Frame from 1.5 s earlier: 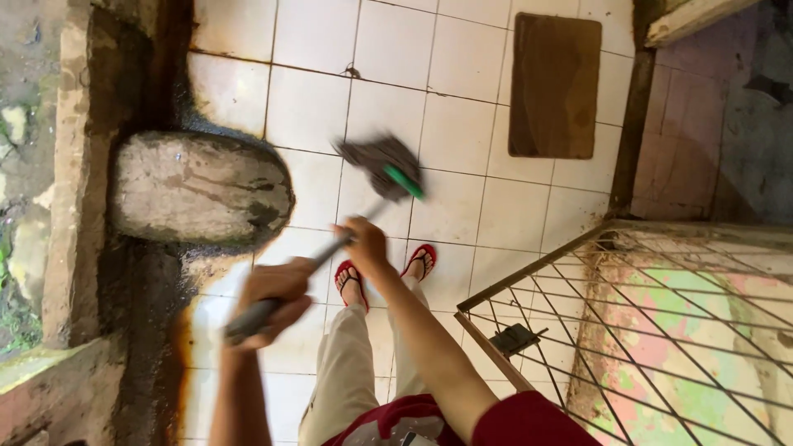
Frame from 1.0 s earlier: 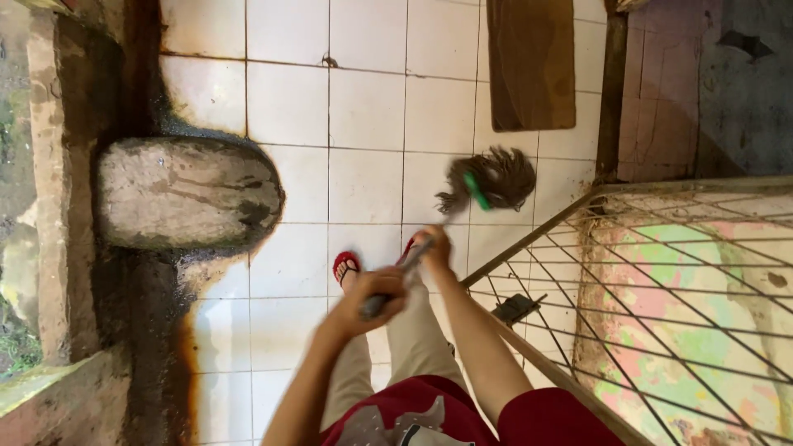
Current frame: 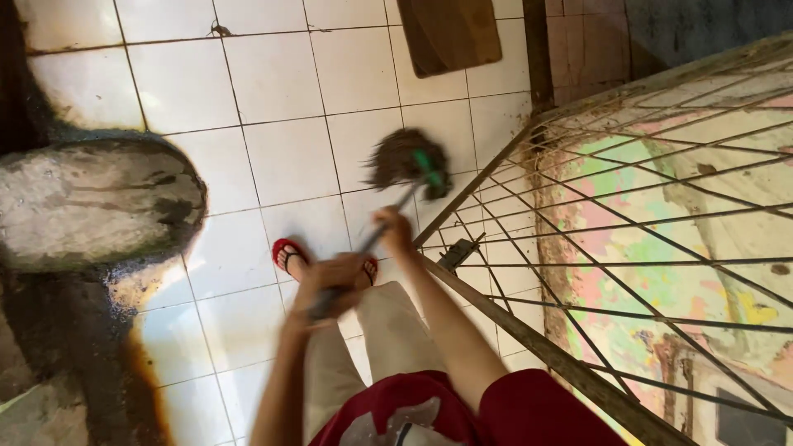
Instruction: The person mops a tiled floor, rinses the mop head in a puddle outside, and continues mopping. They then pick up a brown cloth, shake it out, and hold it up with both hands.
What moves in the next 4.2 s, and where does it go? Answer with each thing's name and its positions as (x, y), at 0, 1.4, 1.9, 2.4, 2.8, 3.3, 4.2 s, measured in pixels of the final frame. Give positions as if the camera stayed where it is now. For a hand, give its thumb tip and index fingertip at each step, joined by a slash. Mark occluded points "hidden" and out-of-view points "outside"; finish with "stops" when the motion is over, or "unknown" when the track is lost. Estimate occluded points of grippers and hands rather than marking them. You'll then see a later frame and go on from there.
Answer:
string mop with grey handle and green clamp: (404, 201) (331, 203) (438, 224) (168, 390) (229, 400) (355, 338) (218, 337)
metal lattice gate: (619, 260) (619, 260) (619, 260) (535, 352) (550, 351) stops
left hand: (355, 296)/(342, 293) (279, 318)/(257, 319) (402, 332)/(395, 332) outside outside outside (312, 411)/(300, 426)
right hand: (376, 218)/(374, 221) (297, 226)/(302, 230) (397, 248)/(416, 251) (166, 393)/(187, 386) (200, 405)/(218, 404) (337, 330)/(349, 334) (307, 288)/(308, 256)

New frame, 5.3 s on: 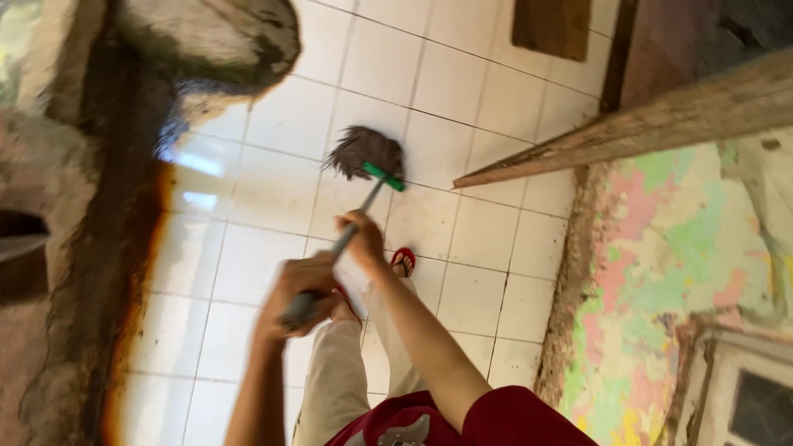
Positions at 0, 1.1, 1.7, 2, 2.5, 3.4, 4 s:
string mop with grey handle and green clamp: (369, 201) (367, 244) (550, 191) (587, 162) (592, 180) (328, 231) (563, 239)
left hand: (337, 300)/(313, 296) (378, 315)/(355, 320) (587, 277)/(576, 268) (622, 237)/(611, 229) (614, 273)/(606, 265) (365, 337)/(355, 354) (553, 328)/(546, 322)
right hand: (336, 220)/(343, 227) (318, 258)/(329, 266) (500, 214)/(508, 225) (541, 188)/(548, 200) (547, 207)/(549, 209) (292, 263)/(298, 265) (508, 249)/(511, 255)

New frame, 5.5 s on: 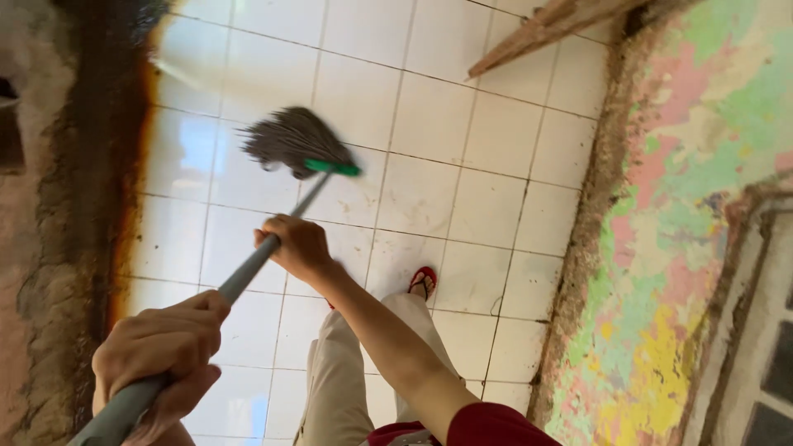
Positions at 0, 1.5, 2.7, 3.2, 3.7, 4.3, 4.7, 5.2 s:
string mop with grey handle and green clamp: (307, 199) (310, 163) (585, 230) (552, 148) (410, 143) (389, 208) (536, 264) (454, 251)
left hand: (218, 366)/(180, 381) (218, 283)/(186, 306) (586, 221)/(586, 211) (559, 235)/(554, 227) (370, 230)/(366, 234) (337, 319)/(315, 335) (507, 355)/(495, 348) (438, 395)/(421, 396)
right hand: (259, 236)/(270, 238) (255, 201)/(272, 211) (526, 221)/(524, 232) (498, 168)/(502, 178) (351, 181)/(357, 186) (324, 238)/(326, 237) (484, 266)/(490, 276) (416, 264)/(425, 270)

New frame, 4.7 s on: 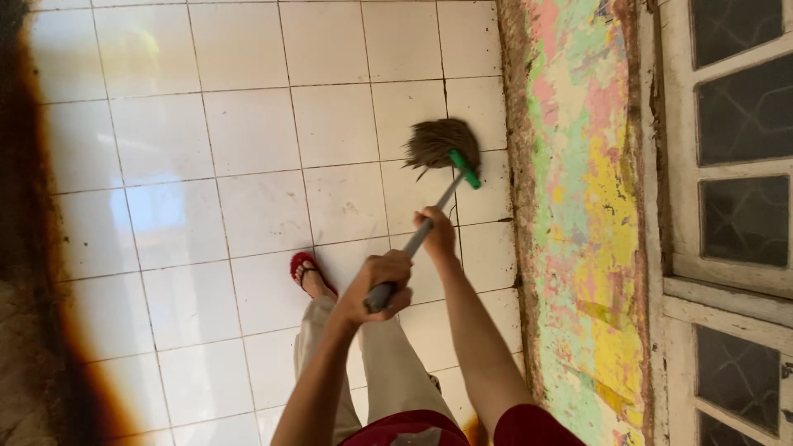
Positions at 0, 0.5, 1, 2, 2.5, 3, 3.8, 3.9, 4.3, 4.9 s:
string mop with grey handle and green clamp: (446, 196) (338, 200) (1, 290) (450, 216) (189, 280) (139, 314) (445, 270) (407, 288) (52, 431) outside
left hand: (403, 294)/(386, 289) (298, 349)/(272, 354) outside (386, 332)/(371, 323) outside outside (391, 397)/(375, 397) (350, 434)/(329, 436) outside outside
right hand: (414, 214)/(423, 223) (335, 227)/(347, 231) (65, 322)/(85, 316) (424, 232)/(435, 238) (189, 319)/(192, 314) (136, 347)/(157, 349) (420, 276)/(430, 280) (391, 290)/(401, 293) (125, 405)/(146, 398) (115, 441)/(134, 439)

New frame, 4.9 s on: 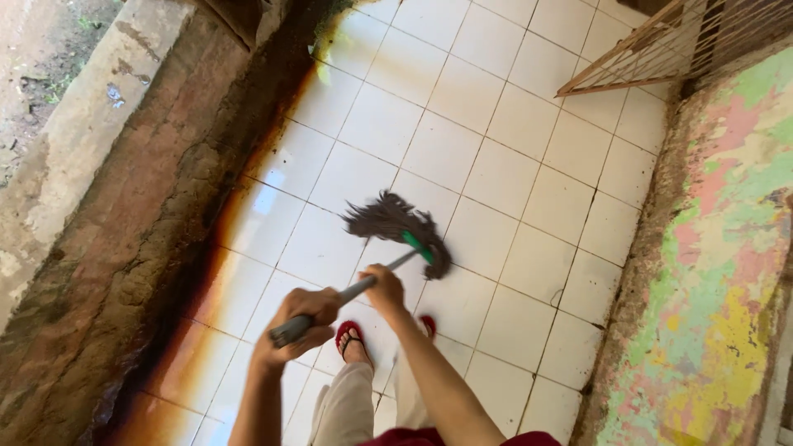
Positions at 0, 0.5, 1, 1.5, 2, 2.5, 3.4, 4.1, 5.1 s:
string mop with grey handle and green clamp: (400, 261) (377, 221) (186, 93) (144, 40) outside outside outside outside outside
brown cloth: (235, 15) (235, 15) (235, 15) (235, 15) (235, 15) (235, 15) outside outside outside
left hand: (335, 326)/(310, 322) (339, 272)/(327, 272) (246, 183)/(232, 188) (150, 77)/(132, 92) outside outside outside outside outside
right hand: (359, 273)/(367, 281) (371, 233)/(378, 238) (234, 167)/(248, 160) (217, 109)/(230, 113) (195, 14)/(194, 9) outside outside outside outside

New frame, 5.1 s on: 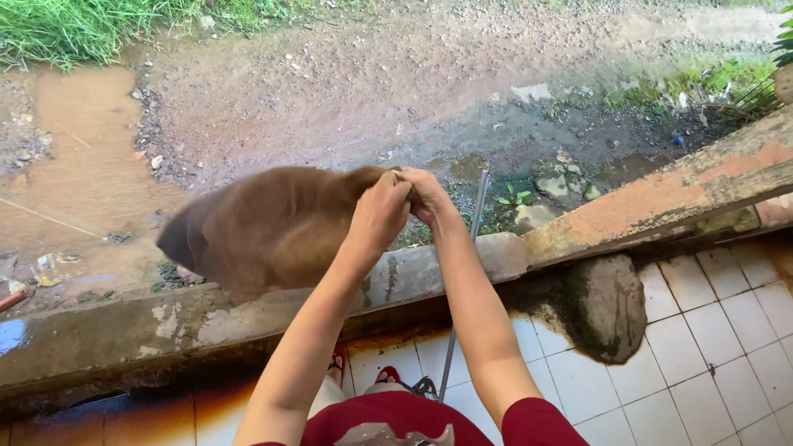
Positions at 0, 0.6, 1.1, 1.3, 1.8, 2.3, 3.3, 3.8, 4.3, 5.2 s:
brown cloth: (273, 229) (402, 187) (405, 176) (400, 177) (368, 106) (346, 223) (342, 145) (354, 257) (346, 174) (402, 169)
left hand: (402, 195)/(404, 190) (308, 209)/(309, 199) (290, 179)/(314, 187) (305, 201)/(297, 207) (208, 111)/(211, 121) (252, 210)/(256, 211) (219, 118)/(224, 122) (286, 269)/(281, 273) (234, 196)/(239, 209) (299, 82)/(299, 85)
right hand: (402, 158)/(392, 171) (430, 88)/(417, 66) (523, 83)/(513, 67) (487, 91)/(478, 72) (522, 50)/(517, 41) (440, 185)/(435, 187) (470, 105)/(482, 83) (430, 249)/(430, 248) (447, 164)/(447, 152) (558, 183)/(575, 159)

